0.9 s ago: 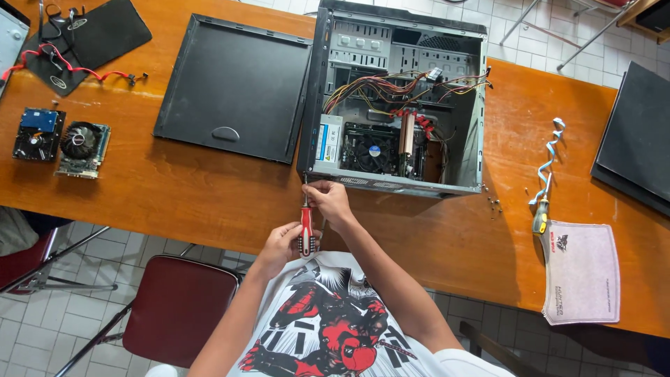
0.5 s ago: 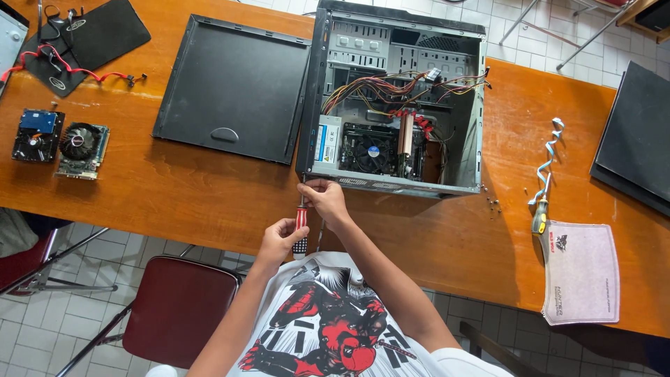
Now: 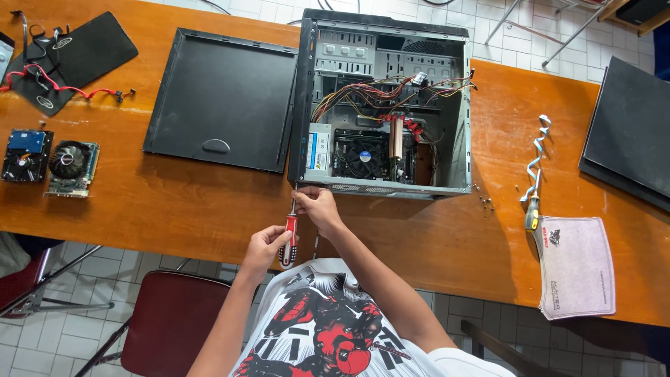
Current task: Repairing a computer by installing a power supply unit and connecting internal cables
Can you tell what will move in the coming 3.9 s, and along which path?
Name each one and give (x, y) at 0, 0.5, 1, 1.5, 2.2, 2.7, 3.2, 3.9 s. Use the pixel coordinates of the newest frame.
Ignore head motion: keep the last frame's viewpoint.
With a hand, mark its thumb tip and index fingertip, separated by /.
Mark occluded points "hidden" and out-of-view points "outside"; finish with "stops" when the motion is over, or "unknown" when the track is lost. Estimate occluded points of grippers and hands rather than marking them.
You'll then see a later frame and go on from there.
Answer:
left hand: (293, 231)/(294, 228) (286, 227)/(294, 224) (296, 230)/(290, 221) (302, 231)/(300, 226) (299, 227)/(295, 221) (296, 228)/(295, 218) (301, 225)/(291, 219) (292, 217)/(297, 211)

